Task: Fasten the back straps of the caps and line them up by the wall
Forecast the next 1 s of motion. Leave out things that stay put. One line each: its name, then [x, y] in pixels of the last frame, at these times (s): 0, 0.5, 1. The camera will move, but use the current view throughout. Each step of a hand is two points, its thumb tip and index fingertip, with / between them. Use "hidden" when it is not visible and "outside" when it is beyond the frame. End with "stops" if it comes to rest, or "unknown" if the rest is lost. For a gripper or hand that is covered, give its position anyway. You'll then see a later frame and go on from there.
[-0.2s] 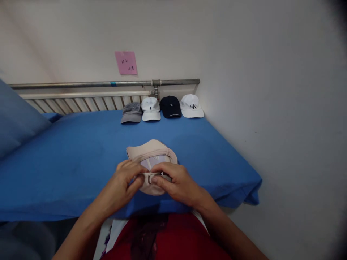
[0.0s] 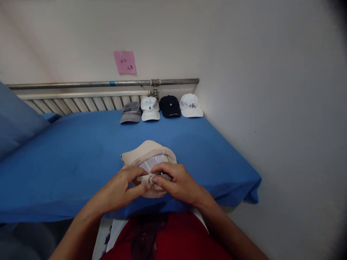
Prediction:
left hand: [149, 182]/[148, 185] [154, 187]/[148, 191] [148, 186]/[138, 193]
right hand: [154, 178]/[149, 175] [158, 181]/[153, 177] [162, 179]/[162, 180]

